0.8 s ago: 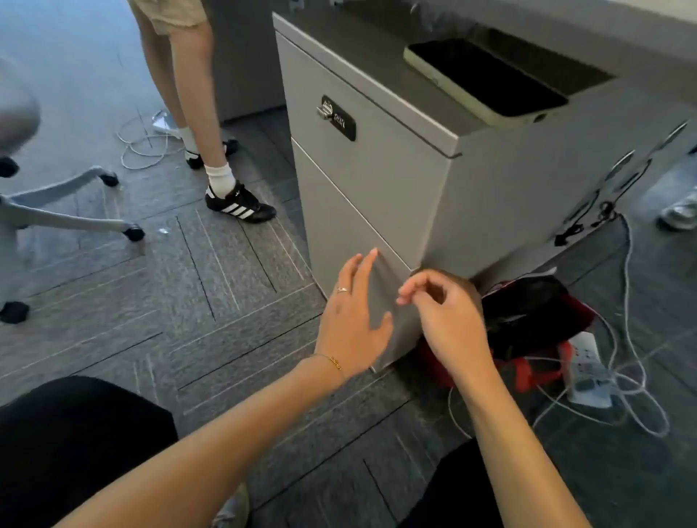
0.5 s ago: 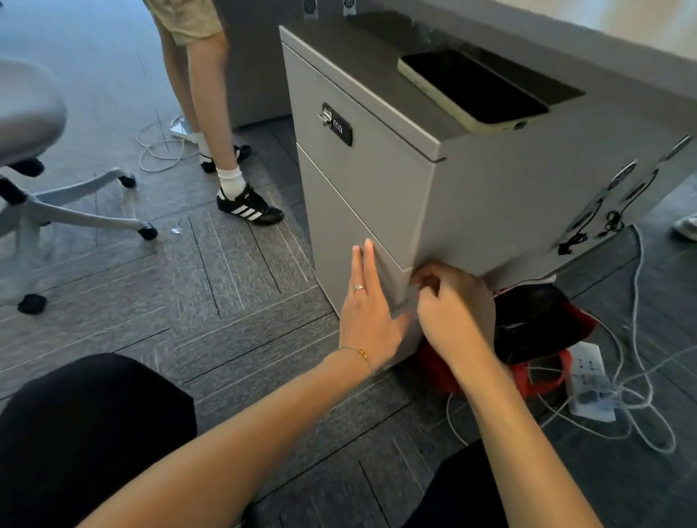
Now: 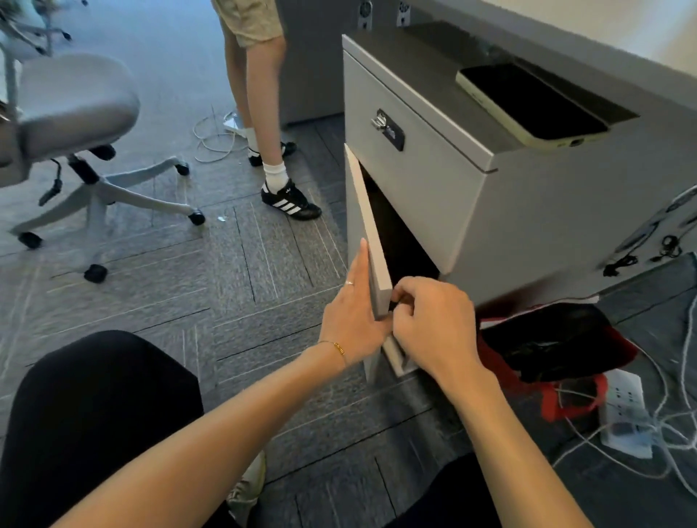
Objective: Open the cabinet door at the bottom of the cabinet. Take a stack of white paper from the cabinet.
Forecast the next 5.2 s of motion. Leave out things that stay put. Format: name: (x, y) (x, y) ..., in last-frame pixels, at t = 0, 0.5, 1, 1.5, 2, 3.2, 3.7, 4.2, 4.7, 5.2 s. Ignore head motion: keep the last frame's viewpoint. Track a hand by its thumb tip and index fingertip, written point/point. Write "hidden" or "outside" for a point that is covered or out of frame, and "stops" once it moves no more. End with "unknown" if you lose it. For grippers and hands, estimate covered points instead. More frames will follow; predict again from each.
gray hinged cabinet door: (365, 256) (308, 240) (294, 226) (284, 220) (271, 214) stops
stack of white paper: hidden hidden hidden (416, 291) (416, 291) (378, 314) (363, 310) (346, 309) (324, 297) (163, 36)
left hand: (396, 310)/(361, 240) (254, 298)/(248, 282) (208, 243)/(186, 213) (230, 247)/(199, 216) (348, 292)/(354, 280) (344, 307)/(341, 314) (327, 310)/(324, 305) (315, 291)/(323, 294) (303, 288)/(311, 287) (141, 140)/(161, 129)
right hand: (408, 306)/(396, 303) (270, 278)/(258, 282) (232, 247)/(219, 228) (280, 263)/(267, 236) (363, 305)/(367, 287) (371, 333)/(374, 321) (373, 338)/(367, 364) (364, 336)/(383, 324) (360, 346)/(369, 316) (290, 206)/(298, 172)

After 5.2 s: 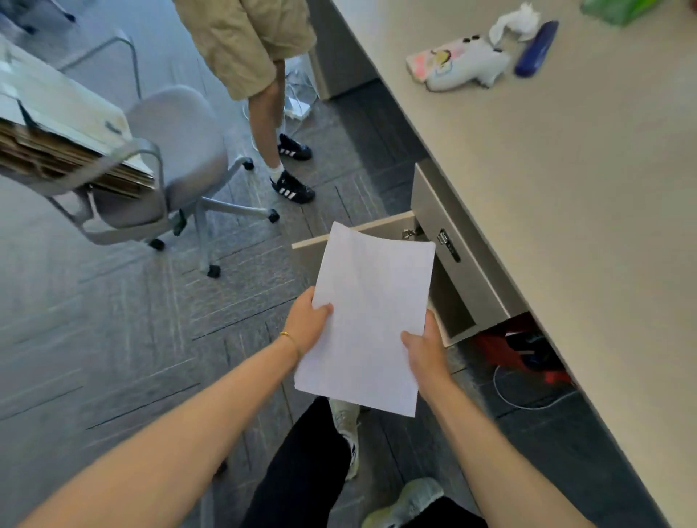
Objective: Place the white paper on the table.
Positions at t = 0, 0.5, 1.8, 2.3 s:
stack of white paper: (367, 319) (604, 293) outside outside
left hand: (328, 309)/(333, 297) (462, 245)/(468, 227) outside outside
right hand: (404, 339)/(403, 312) (637, 335)/(632, 283) outside outside

